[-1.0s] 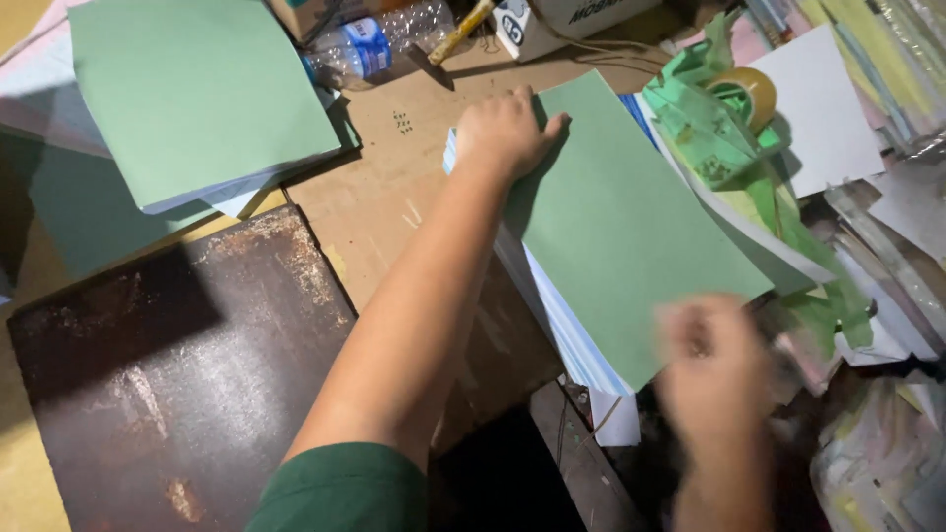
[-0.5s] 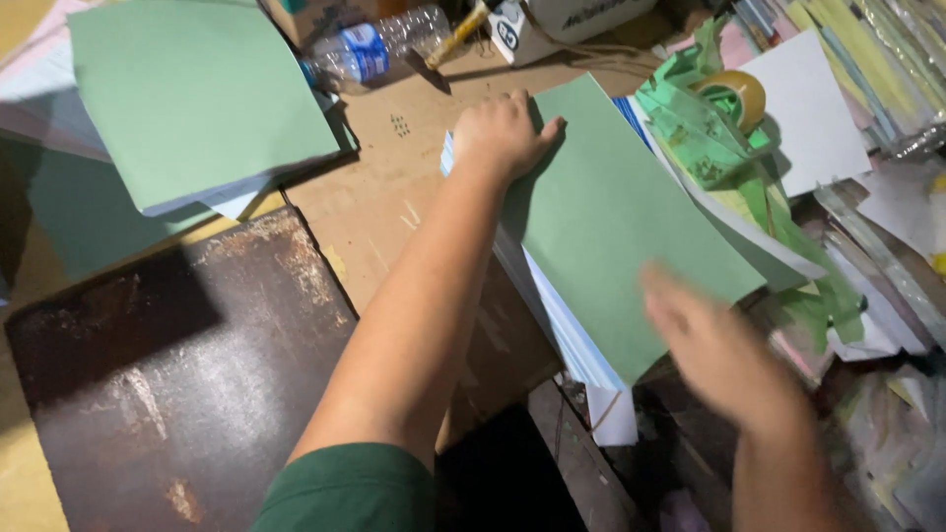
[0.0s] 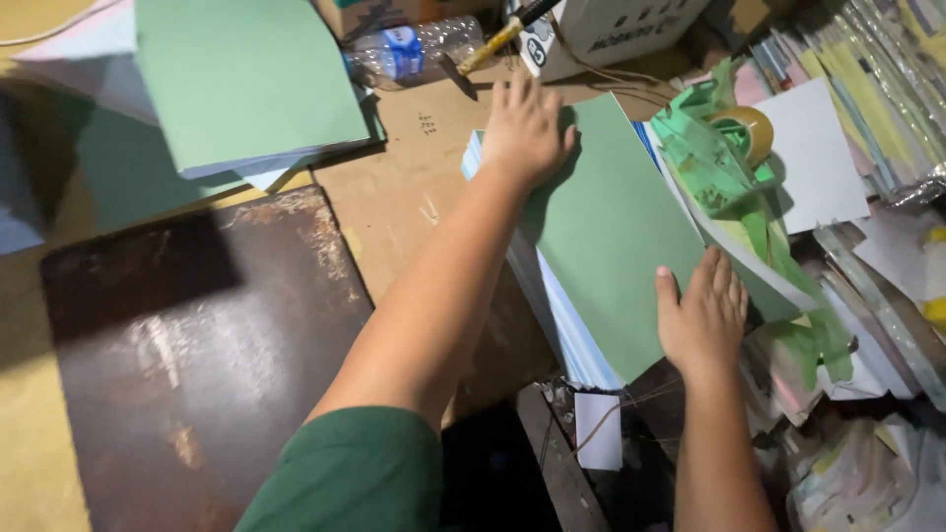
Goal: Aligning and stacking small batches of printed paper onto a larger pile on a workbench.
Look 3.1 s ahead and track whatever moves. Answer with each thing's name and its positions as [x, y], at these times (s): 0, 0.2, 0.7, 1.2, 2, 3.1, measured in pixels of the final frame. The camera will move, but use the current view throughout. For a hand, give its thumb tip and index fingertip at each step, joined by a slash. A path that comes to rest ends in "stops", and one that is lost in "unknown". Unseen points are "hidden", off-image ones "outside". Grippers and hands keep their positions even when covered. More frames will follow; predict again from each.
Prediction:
green-covered batch of paper: [609, 239] [602, 234] [602, 217] [613, 217] [618, 227] [606, 258]
left hand: [571, 131]/[552, 102] [617, 205]/[619, 190] [627, 367]/[622, 321] [633, 371]/[623, 328] [611, 349]/[604, 340] [611, 345]/[625, 319]
right hand: [661, 268]/[714, 253] [661, 268]/[714, 250] [661, 261]/[715, 244] [672, 267]/[720, 249] [684, 269]/[728, 256] [690, 318]/[708, 285]

